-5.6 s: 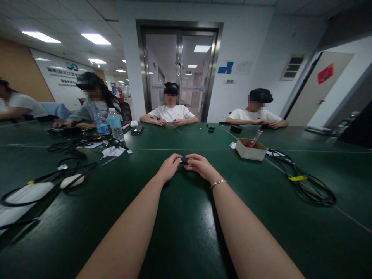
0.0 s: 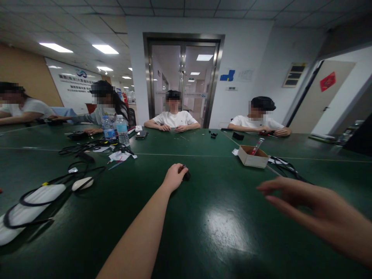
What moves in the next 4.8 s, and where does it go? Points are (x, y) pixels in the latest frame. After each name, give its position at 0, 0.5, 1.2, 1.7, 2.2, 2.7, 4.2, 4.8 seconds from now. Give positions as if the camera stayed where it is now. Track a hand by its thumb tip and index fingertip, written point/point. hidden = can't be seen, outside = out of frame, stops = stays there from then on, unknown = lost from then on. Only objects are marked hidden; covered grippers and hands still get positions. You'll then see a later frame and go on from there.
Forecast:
small black device with a silver connector: (186, 174) (182, 165) stops
left hand: (187, 168)/(186, 169) (180, 162)/(180, 161) (178, 161)/(179, 160) (179, 161)/(178, 161) (179, 161)/(179, 164) (178, 162)/(179, 165) (179, 160)/(177, 170) (178, 162)/(179, 163)

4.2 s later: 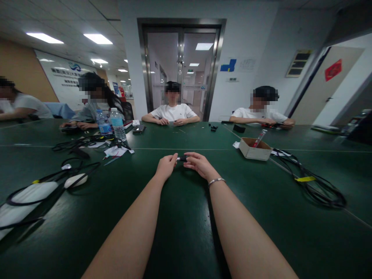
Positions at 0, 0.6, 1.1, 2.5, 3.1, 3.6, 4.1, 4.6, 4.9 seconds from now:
left hand: (177, 154)/(176, 164) (177, 156)/(178, 157) (177, 156)/(179, 156) stops

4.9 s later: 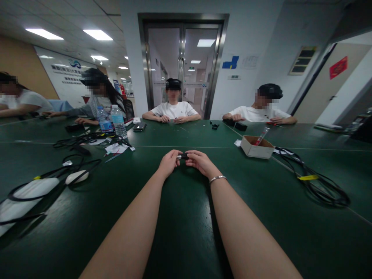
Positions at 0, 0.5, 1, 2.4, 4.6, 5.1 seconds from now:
right hand: (186, 155)/(186, 153) (186, 155)/(186, 153) (187, 156)/(186, 153) (187, 156)/(187, 153) (182, 170)/(181, 166) (176, 163)/(176, 160)

